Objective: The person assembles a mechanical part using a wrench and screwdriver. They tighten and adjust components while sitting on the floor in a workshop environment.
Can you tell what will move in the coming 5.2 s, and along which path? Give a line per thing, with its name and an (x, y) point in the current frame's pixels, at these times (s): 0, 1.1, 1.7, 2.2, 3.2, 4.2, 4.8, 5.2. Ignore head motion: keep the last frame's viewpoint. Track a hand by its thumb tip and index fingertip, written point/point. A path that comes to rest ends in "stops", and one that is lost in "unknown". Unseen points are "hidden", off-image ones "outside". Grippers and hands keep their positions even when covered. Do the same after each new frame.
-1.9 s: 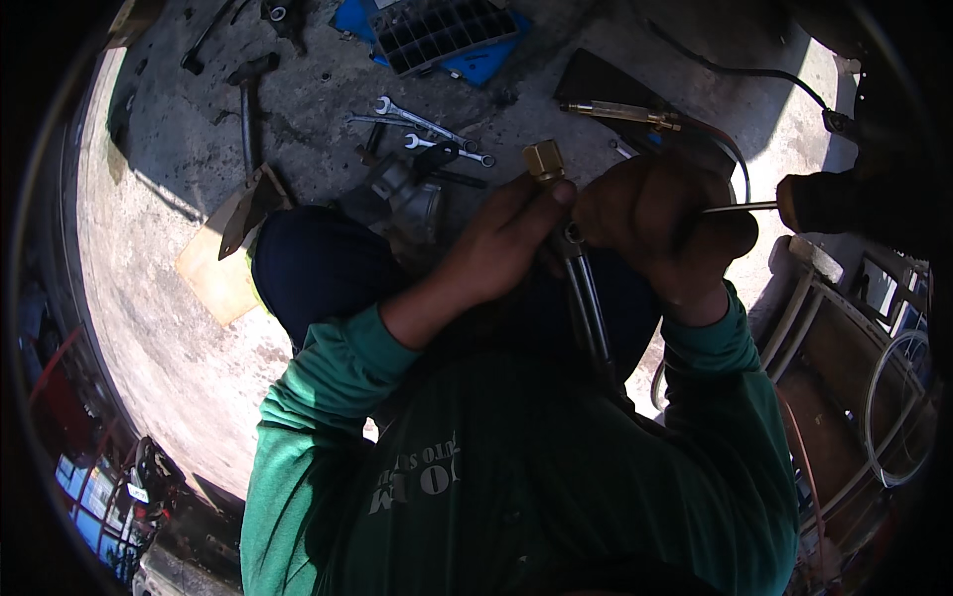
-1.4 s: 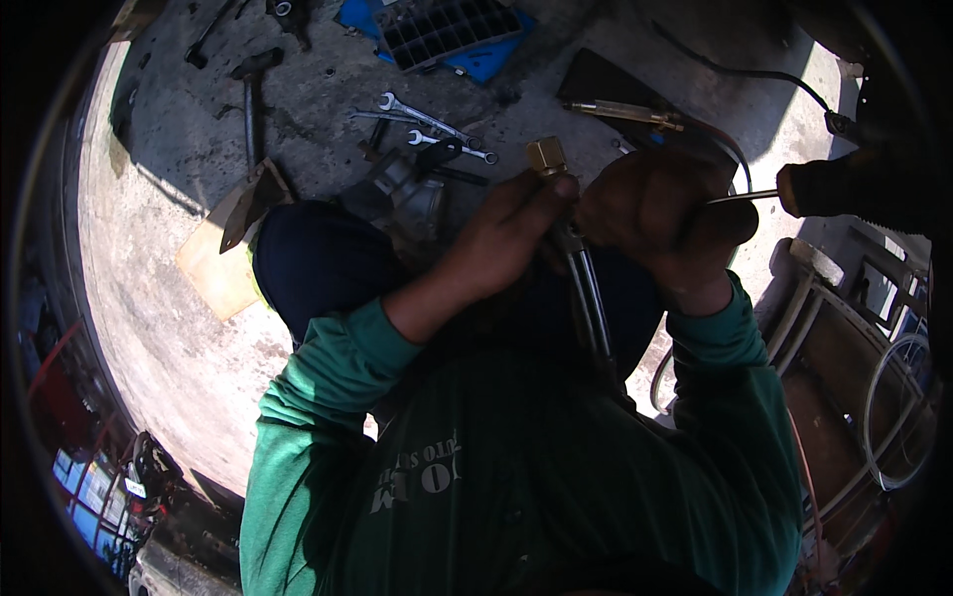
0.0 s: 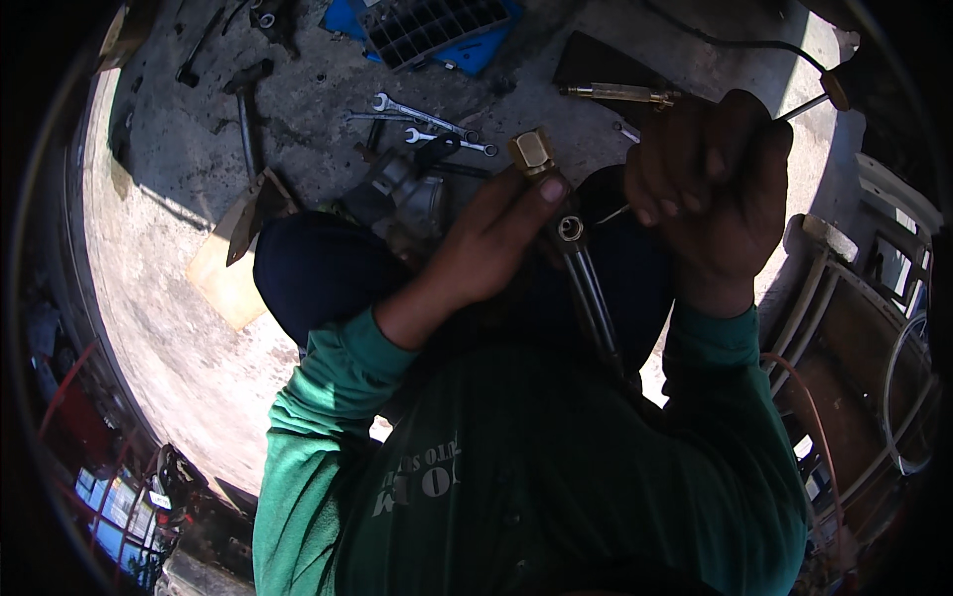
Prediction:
long screwdriver with black and yellow handle: (797, 110) (835, 252) (776, 289) (769, 309) (753, 327) (774, 279) (765, 304) (774, 253)
left hand: (557, 179)/(566, 195) (566, 197)/(571, 206) (569, 188)/(576, 199) (566, 186)/(571, 200) stops
right hand: (811, 139)/(731, 182) (700, 254)/(700, 224) (610, 250)/(609, 226) (613, 254)/(606, 231) (610, 264)/(610, 246) (610, 248)/(613, 238) (611, 249)/(612, 236) (613, 240)/(612, 232)

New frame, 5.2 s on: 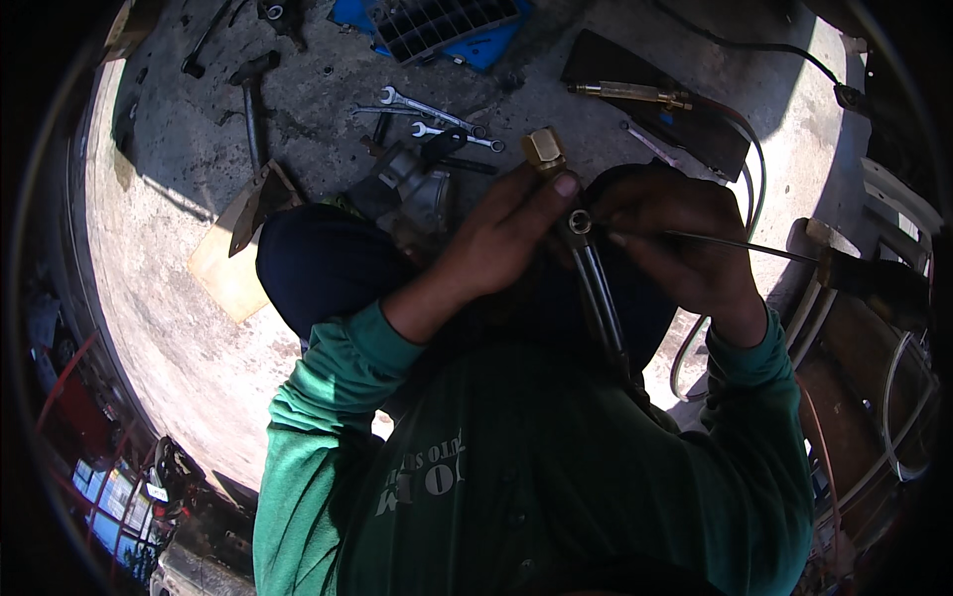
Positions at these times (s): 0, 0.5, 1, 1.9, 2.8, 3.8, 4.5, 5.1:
long screwdriver with black and yellow handle: (782, 253) (786, 267) (790, 212) (789, 276) (770, 200) (748, 151) (754, 144) (756, 181)
right hand: (622, 237)/(622, 228) (624, 237)/(622, 225) (626, 227)/(623, 218) (628, 242)/(629, 228) (610, 230)/(614, 210) (603, 221)/(606, 201) (602, 227)/(606, 210) (605, 233)/(603, 209)

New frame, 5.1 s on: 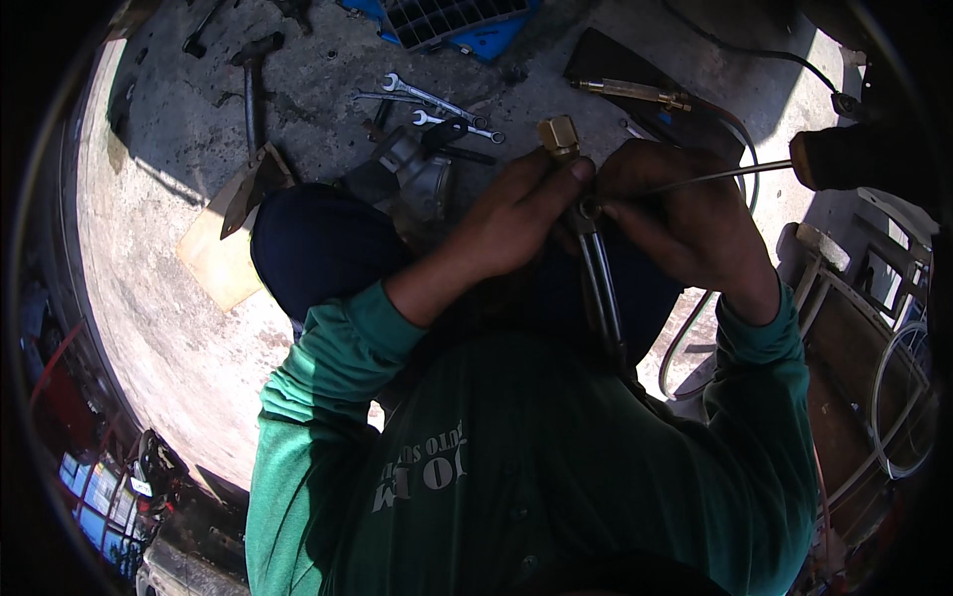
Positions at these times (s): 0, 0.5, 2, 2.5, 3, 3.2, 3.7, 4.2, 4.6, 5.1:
metal cutting torch with brass fitting: (600, 270) (599, 269) (598, 268) (600, 269) (599, 270) (598, 271) (597, 269) (600, 270) (599, 273) (586, 255)
long screwdriver with black and yellow handle: (759, 168) (749, 134) (748, 120) (747, 135) (745, 131) (740, 134) (751, 159) (779, 245) (782, 240) (836, 280)
left hand: (585, 160)/(585, 187) (584, 165)/(592, 179) (583, 159)/(588, 181) (584, 161)/(592, 177) (583, 159)/(589, 181) (582, 160)/(589, 180) (580, 156)/(584, 180) (584, 163)/(583, 181) (580, 169)/(583, 184) (520, 147)/(545, 165)
right hand: (614, 213)/(614, 189) (610, 208)/(615, 184) (610, 208)/(609, 182) (612, 210)/(610, 179) (614, 210)/(611, 183) (613, 210)/(610, 182) (612, 208)/(604, 182) (622, 226)/(624, 211) (624, 230)/(630, 218) (717, 237)/(710, 209)

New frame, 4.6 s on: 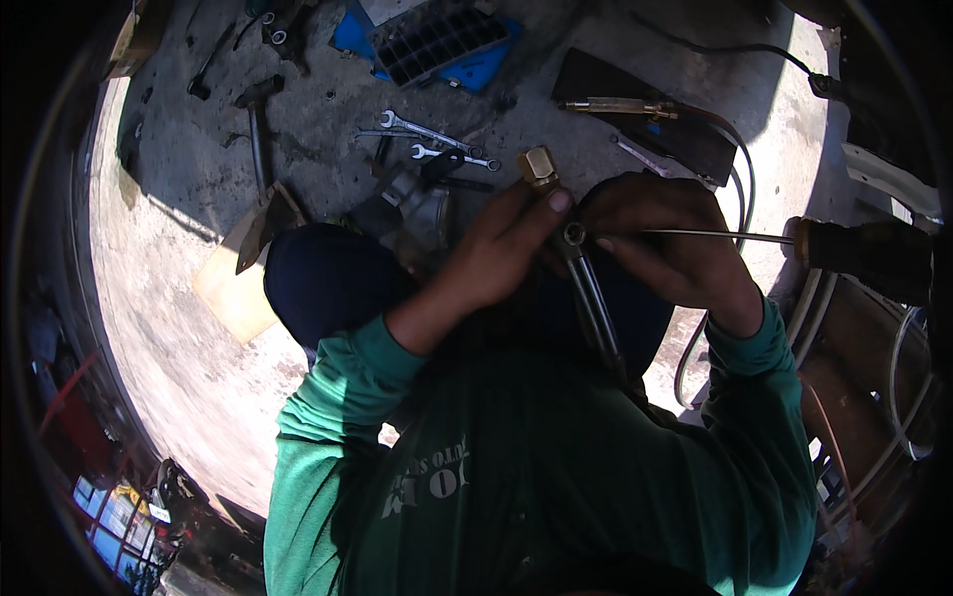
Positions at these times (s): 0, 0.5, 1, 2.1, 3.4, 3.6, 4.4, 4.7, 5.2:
metal cutting torch with brass fitting: (590, 289) (573, 273) (589, 200) (501, 260) (361, 117) (362, 116) (343, 128) (343, 128) (353, 123)
long screwdriver with black and yellow handle: (762, 237) (820, 269) (761, 372) (592, 296) (606, 314) (591, 323) (560, 323) (582, 288) (589, 269)
left hand: (562, 192)/(570, 205) (501, 177)/(529, 191) (456, 150)/(512, 145) (510, 204)/(536, 195) (336, 130)/(407, 109) (337, 129)/(406, 110) (320, 137)/(383, 129) (320, 140)/(383, 132) (326, 137)/(394, 110)
right hand: (606, 246)/(609, 233) (693, 242)/(682, 216) (705, 292)/(695, 240) (525, 194)/(499, 145) (437, 262)/(418, 242) (429, 261)/(408, 242) (405, 259)/(387, 244) (406, 252)/(392, 239) (404, 234)/(394, 221)

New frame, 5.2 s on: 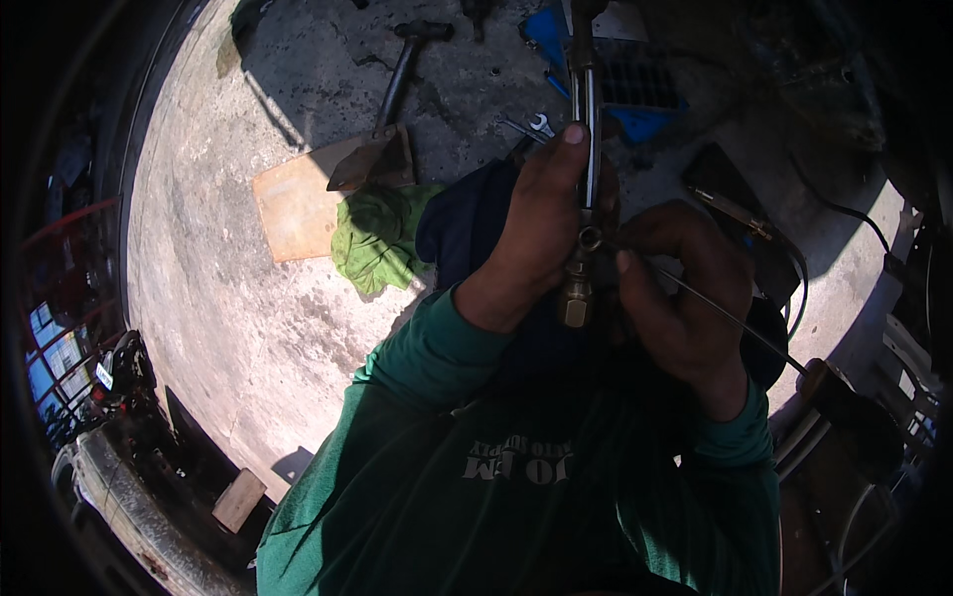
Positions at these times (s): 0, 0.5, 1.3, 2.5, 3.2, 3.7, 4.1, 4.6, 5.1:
metal cutting torch with brass fitting: (588, 124) (587, 124) (584, 122) (580, 122) (576, 122) (581, 123) (581, 123) (587, 126) (567, 121)
long screwdriver with black and yellow handle: (774, 347) (783, 334) (775, 340) (782, 323) (784, 328) (778, 302) (773, 335) (781, 300) (787, 298)
left hand: (573, 123)/(616, 133) (573, 122)/(613, 133) (569, 119)/(608, 129) (564, 117)/(606, 139) (556, 118)/(602, 152) (567, 118)/(605, 128) (566, 115)/(608, 127) (569, 119)/(608, 129) (546, 112)/(595, 120)

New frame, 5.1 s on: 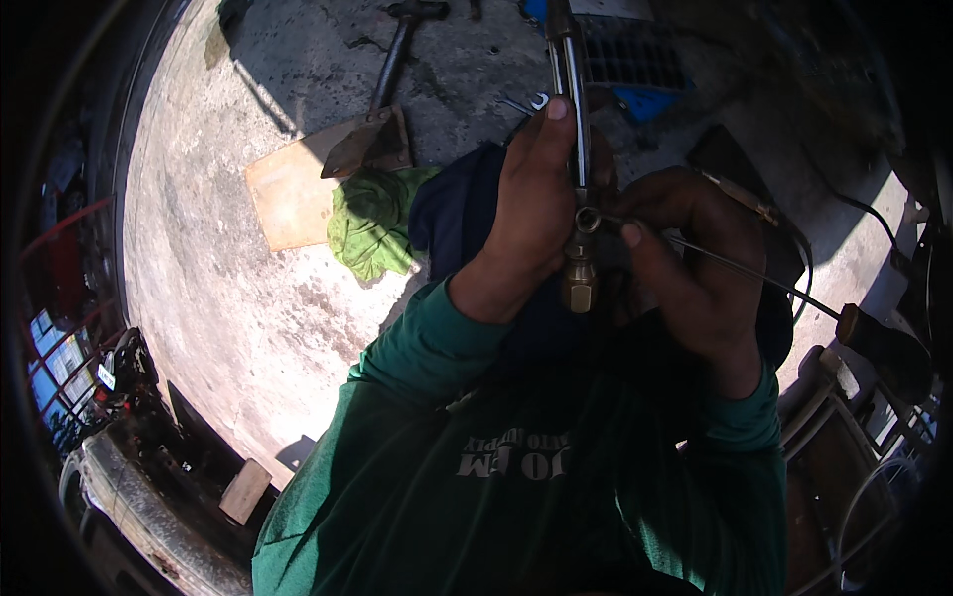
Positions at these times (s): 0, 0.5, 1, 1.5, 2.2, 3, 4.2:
metal cutting torch with brass fitting: (575, 103) (468, 44) (363, 21) (369, 30) (367, 13) (337, 35) outside
long screwdriver with black and yellow handle: (806, 299) (814, 260) (672, 270) (659, 434) (677, 421) (706, 400) (671, 334)
left hand: (554, 94)/(604, 102) (429, 20)/(500, 13) outside (342, 23)/(379, 17) (365, 12)/(421, 18) (325, 31)/(369, 14) outside
right hand: (635, 233)/(635, 224) (649, 183)/(642, 153) (692, 205)/(662, 159) (666, 404)/(660, 412) (666, 427)/(656, 438) (767, 317)/(748, 328) (612, 180)/(552, 119)

